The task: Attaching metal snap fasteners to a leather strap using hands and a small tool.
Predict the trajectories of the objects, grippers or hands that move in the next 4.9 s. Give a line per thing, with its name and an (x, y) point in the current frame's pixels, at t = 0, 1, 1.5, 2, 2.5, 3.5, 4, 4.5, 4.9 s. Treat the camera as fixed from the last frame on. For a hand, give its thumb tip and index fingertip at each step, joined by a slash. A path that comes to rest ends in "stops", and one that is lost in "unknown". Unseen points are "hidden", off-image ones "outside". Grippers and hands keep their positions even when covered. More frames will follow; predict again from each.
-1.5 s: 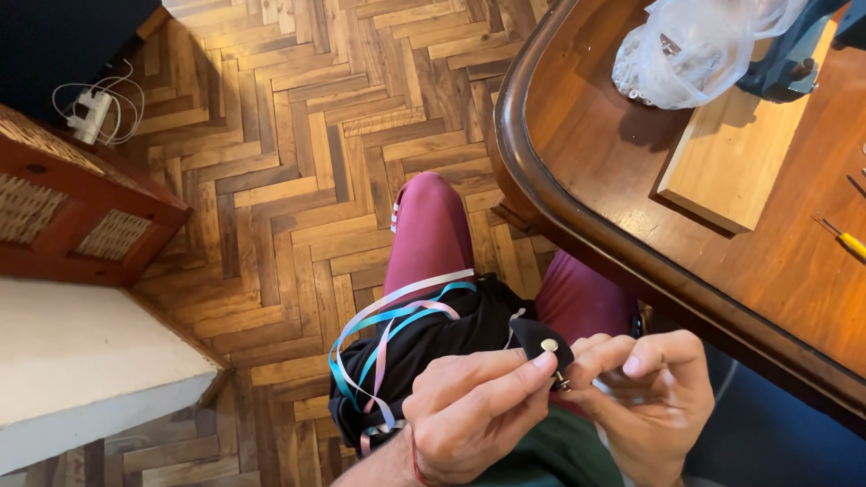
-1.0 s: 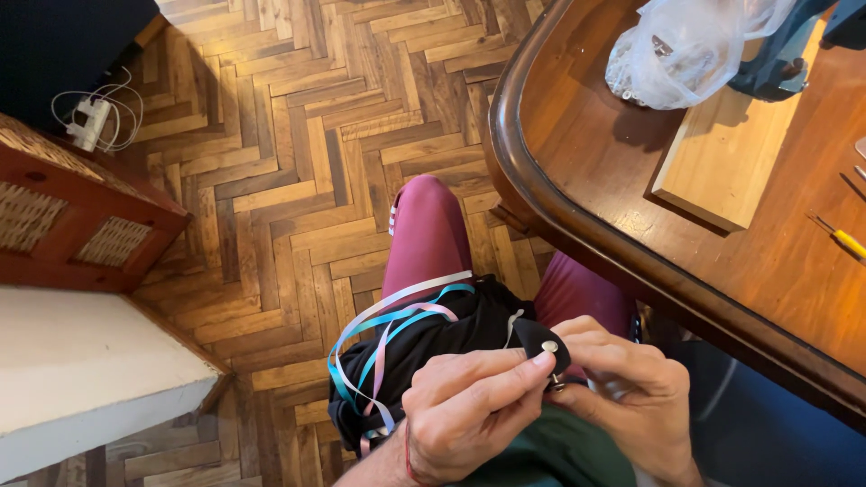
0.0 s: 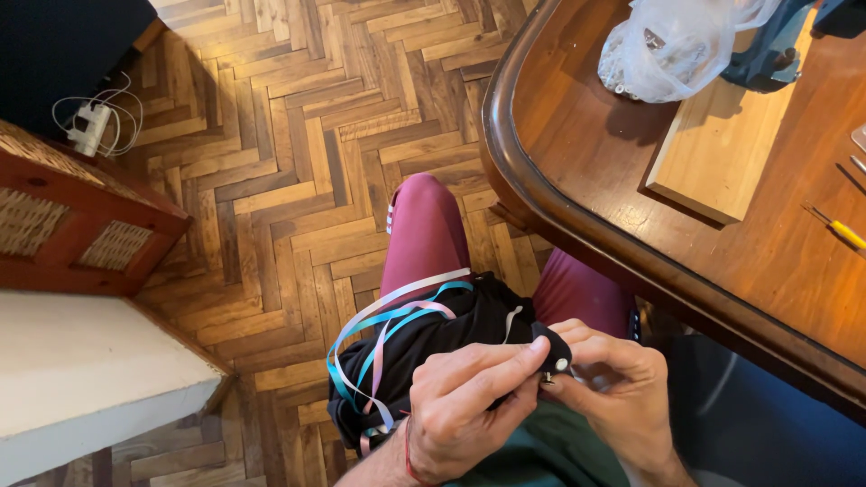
black leather strap with metal snaps: (553, 354) (527, 312) (530, 316) (530, 315) (529, 317) (609, 459) (622, 468) (587, 468) (562, 351)
left hand: (534, 361)/(541, 347) (511, 341)/(506, 265) (535, 361)/(515, 251) (531, 368)/(509, 254) (534, 368)/(510, 257) (555, 451)/(589, 450) (556, 463)/(599, 453) (532, 458)/(571, 451) (547, 412)/(549, 289)
right hand: (542, 385)/(545, 366) (528, 357)/(537, 357) (521, 388)/(555, 385) (534, 380)/(551, 393) (526, 381)/(536, 398) (656, 453)/(638, 465) (660, 429)/(655, 471) (624, 455)/(601, 445) (565, 400)/(567, 392)

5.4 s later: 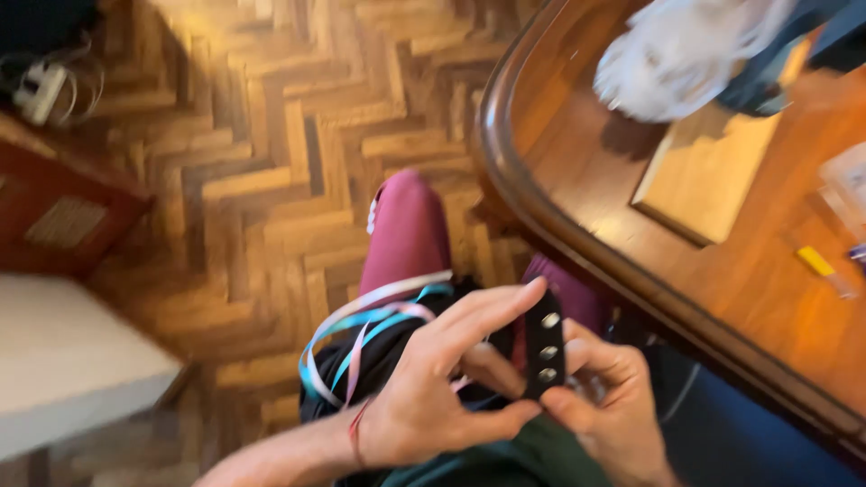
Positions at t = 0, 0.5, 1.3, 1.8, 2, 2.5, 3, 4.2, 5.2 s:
black leather strap with metal snaps: (547, 346) (553, 351) (574, 336) (564, 336) (548, 342) (522, 355) (513, 352) (508, 353) (567, 340)
left hand: (533, 409)/(541, 291) (555, 399)/(556, 294) (571, 371)/(584, 281) (561, 381)/(567, 275) (548, 389)/(548, 285) (502, 376)/(518, 320) (500, 376)/(507, 313) (509, 388)/(502, 300) (564, 403)/(577, 275)
right hand: (542, 393)/(552, 393) (540, 384)/(564, 394) (564, 364)/(582, 385) (631, 354)/(652, 323) (719, 296)/(730, 278) (661, 71)/(645, 78) (652, 63)/(640, 68) (647, 67)/(639, 75) (570, 339)/(561, 366)

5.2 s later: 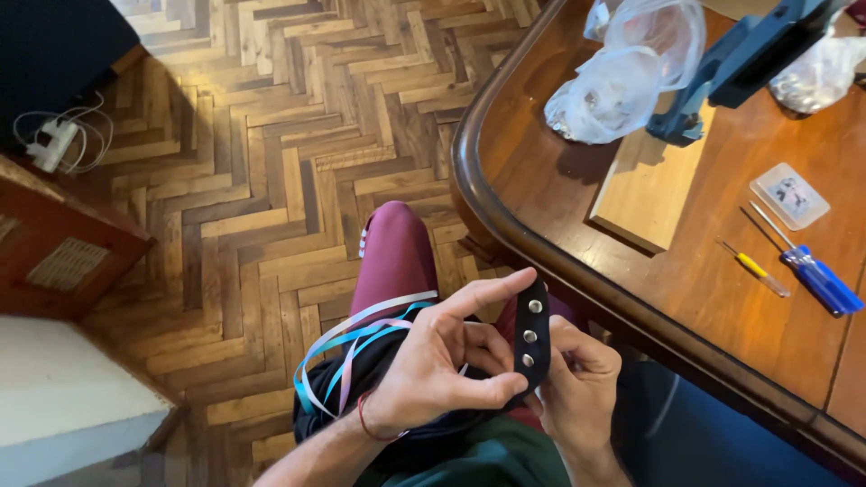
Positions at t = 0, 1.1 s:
black leather strap with metal snaps: (532, 335) (486, 355)
left hand: (528, 385)/(534, 276) (472, 392)/(483, 311)
right hand: (537, 338)/(531, 364) (689, 294)/(697, 295)

